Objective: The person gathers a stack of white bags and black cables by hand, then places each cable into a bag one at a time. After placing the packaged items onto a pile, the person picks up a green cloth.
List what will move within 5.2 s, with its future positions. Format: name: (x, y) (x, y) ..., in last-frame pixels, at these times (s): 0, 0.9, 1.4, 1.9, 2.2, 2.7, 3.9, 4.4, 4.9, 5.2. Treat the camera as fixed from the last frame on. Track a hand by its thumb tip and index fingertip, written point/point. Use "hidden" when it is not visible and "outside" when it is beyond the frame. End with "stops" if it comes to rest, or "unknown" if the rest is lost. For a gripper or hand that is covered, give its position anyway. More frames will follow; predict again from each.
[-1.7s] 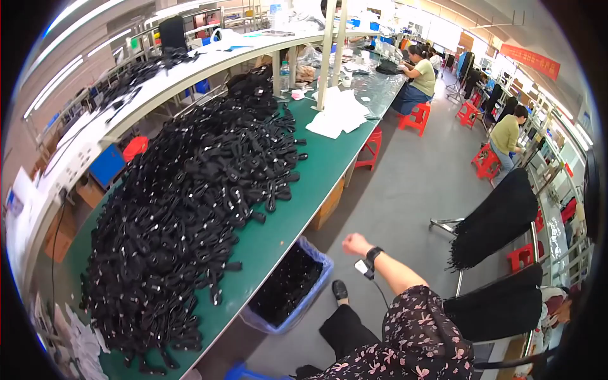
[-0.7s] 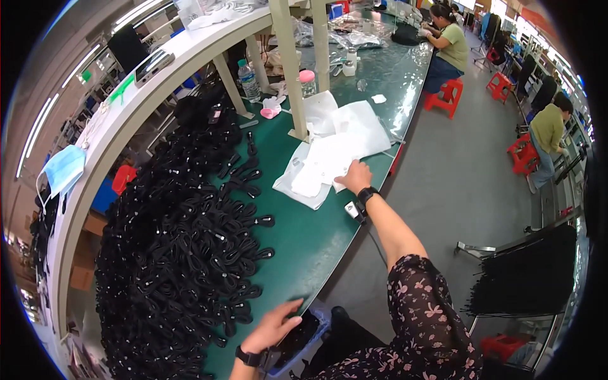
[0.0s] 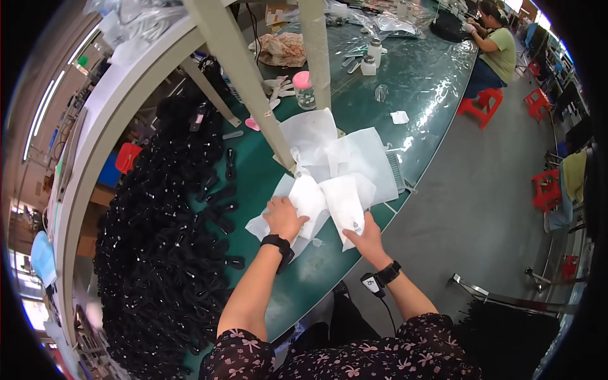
thick stack of white bags: (307, 201) (304, 202) (308, 205) (271, 214) (266, 232) (287, 228) outside outside outside outside
small stack of white bags: (344, 205) (341, 201) (341, 200) (340, 201) (324, 204) (317, 207) (221, 358) (197, 358) (210, 349) (215, 352)
left hand: (306, 220)/(285, 201) (302, 226)/(282, 205) (305, 226)/(292, 204) (277, 224)/(267, 207) (273, 236)/(265, 220) (297, 236)/(283, 220) outside outside outside outside
right hand: (343, 230)/(356, 220) (339, 230)/(354, 220) (339, 230)/(354, 221) (342, 228)/(356, 218) (331, 230)/(344, 217) (324, 231)/(334, 218) (234, 354)/(231, 343) (195, 353)/(207, 358) (215, 348)/(230, 359) (218, 352)/(232, 360)

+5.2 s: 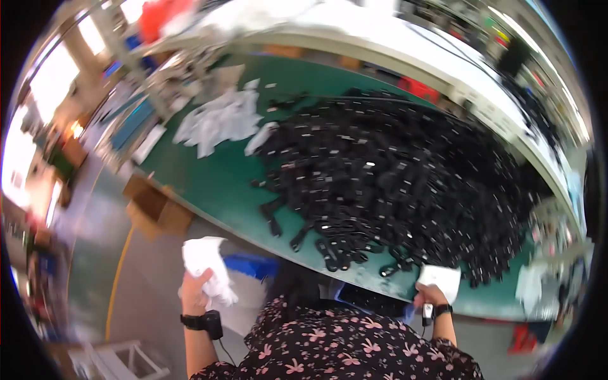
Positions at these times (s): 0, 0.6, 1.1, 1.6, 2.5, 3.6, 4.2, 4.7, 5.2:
thick stack of white bags: (208, 268) (243, 172) (246, 177) (281, 166) (229, 197) (231, 201) (224, 197) stops
heap of black cables: (394, 180) (379, 195) (380, 190) (393, 178) (373, 167) stops
left hand: (207, 272)/(200, 255) (240, 174)/(248, 161) (241, 180)/(253, 174) (280, 172)/(290, 162) (222, 203)/(242, 189) (218, 210)/(234, 186) (248, 211)/(251, 204) (246, 209)/(246, 205) (242, 213)/(243, 209)
right hand: (418, 282)/(416, 298) (338, 261)/(369, 239) (310, 236)/(332, 210) (314, 211)/(339, 182) (253, 199)/(264, 198) (246, 217)/(244, 192) (267, 224)/(276, 211) (278, 225)/(284, 215) (270, 225)/(277, 217)

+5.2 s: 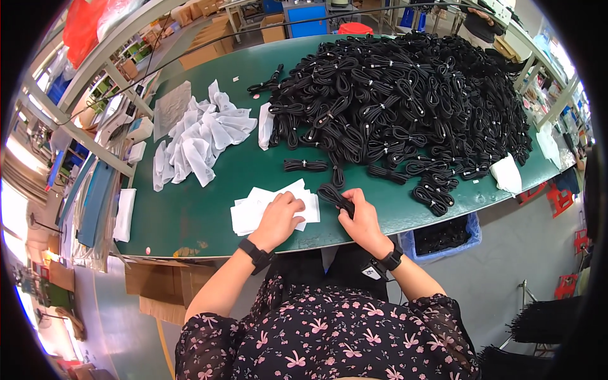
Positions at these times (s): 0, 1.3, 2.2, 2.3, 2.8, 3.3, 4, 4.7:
coiled black cable: (335, 198) (324, 199) (321, 188) (321, 191) (328, 210) (297, 180) hidden hidden
coiled black cable: (305, 165) (305, 165) (305, 165) (305, 165) (305, 165) (305, 165) (317, 167) (316, 196)
white translucent bag: (295, 206) (298, 213) (300, 212) (301, 212) (277, 199) (289, 205) (233, 157) (233, 157)
left hand: (301, 216)/(300, 211) (291, 204)/(289, 203) (294, 199)/(292, 200) (294, 198)/(292, 200) (305, 206)/(303, 201) (284, 178)/(284, 180) (310, 216)/(309, 206) (297, 209)/(294, 207)
right hand: (344, 210)/(347, 196) (327, 212)/(332, 198) (317, 201)/(326, 194) (321, 200)/(329, 192) (329, 218)/(328, 206) (300, 193)/(299, 170) (317, 177)/(317, 161) (327, 209)/(316, 184)

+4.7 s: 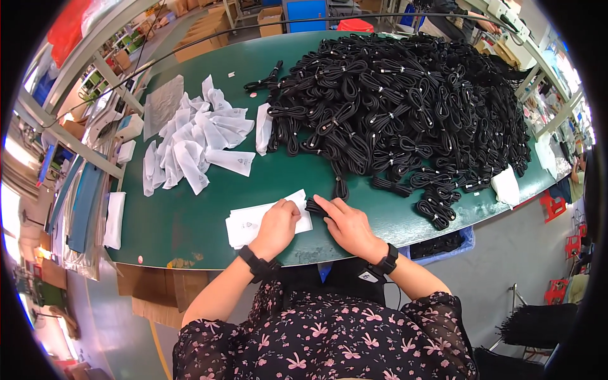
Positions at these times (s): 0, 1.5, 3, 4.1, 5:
coiled black cable: (317, 207) (311, 223) hidden hidden hidden
coiled black cable: (340, 183) (340, 183) (340, 183) (342, 189) (306, 211)
white translucent bag: (290, 215) (289, 224) hidden (234, 143) (234, 143)
left hand: (296, 218)/(294, 216) (289, 220)/(286, 218) (240, 119)/(230, 104) (283, 229)/(280, 217) (284, 220)/(282, 219)
right hand: (329, 221)/(319, 196) (324, 231)/(320, 219) (236, 215)/(237, 218) (345, 213)/(347, 203) (318, 223)/(309, 199)

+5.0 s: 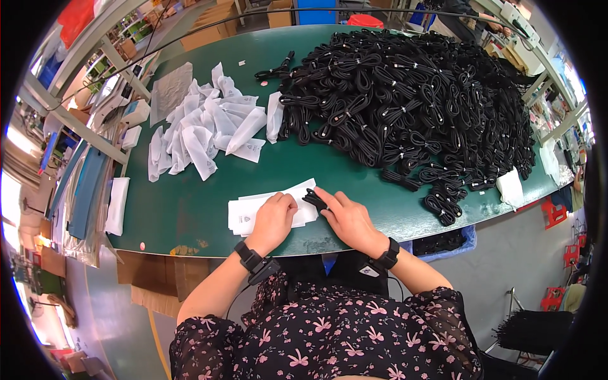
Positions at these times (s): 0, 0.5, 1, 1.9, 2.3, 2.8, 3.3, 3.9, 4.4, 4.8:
thick stack of white bags: (261, 211) (254, 210) (254, 210) (254, 210) (278, 212) (279, 217) (283, 213) (270, 225) stops
white translucent bag: (290, 209) (289, 213) (298, 214) (274, 167) (213, 154) stops
white translucent bag: hidden hidden hidden hidden hidden (282, 209) (290, 196) (299, 175) (297, 189) (304, 180)
left hand: (292, 209)/(291, 208) (290, 208)/(288, 206) (299, 207)/(299, 205) (251, 146)/(257, 145) (266, 201)/(263, 171) (265, 223)/(263, 201) (266, 225)/(264, 201) (282, 189)/(274, 152) (295, 192)/(295, 189) (290, 182)/(289, 178)
right hand: (326, 214)/(319, 188) (322, 219)/(310, 202) (318, 215)/(315, 204) (308, 176)/(310, 162) (300, 201)/(298, 183) (300, 217)/(297, 203) (314, 184)/(315, 185) (317, 169)/(316, 171) (319, 176)/(310, 170) (308, 179)/(303, 175)

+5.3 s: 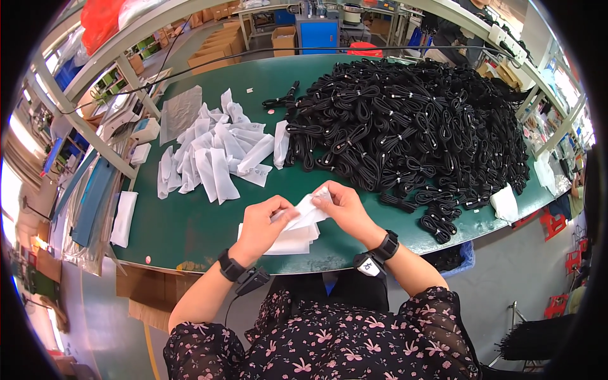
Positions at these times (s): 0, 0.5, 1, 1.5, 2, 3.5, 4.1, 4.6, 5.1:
thick stack of white bags: (288, 238) (288, 238) (276, 234) (276, 234) (276, 230) (266, 229) (258, 227) stops
coiled black cable: (397, 202) (397, 202) (397, 202) (397, 202) (397, 202) (328, 219) (316, 226) (315, 224) hidden
white translucent bag: (304, 211) (290, 216) (278, 228) (277, 231) (276, 229) (293, 226) (296, 229) (305, 227) (287, 188)
left hand: (291, 213)/(289, 214) (270, 220)/(273, 214) (251, 239)/(256, 228) (268, 260)/(265, 221) (268, 250)/(268, 219) (300, 226)/(297, 225) (296, 225)/(294, 222) (305, 220)/(305, 216) (268, 170)/(271, 170)
right hand: (315, 196)/(314, 197) (314, 203)/(314, 197) (302, 233)/(305, 218) (295, 244)/(288, 213) (292, 240)/(292, 210) (327, 231)/(328, 217) (324, 234)/(320, 221) (320, 217)/(324, 215) (323, 206)/(321, 194)

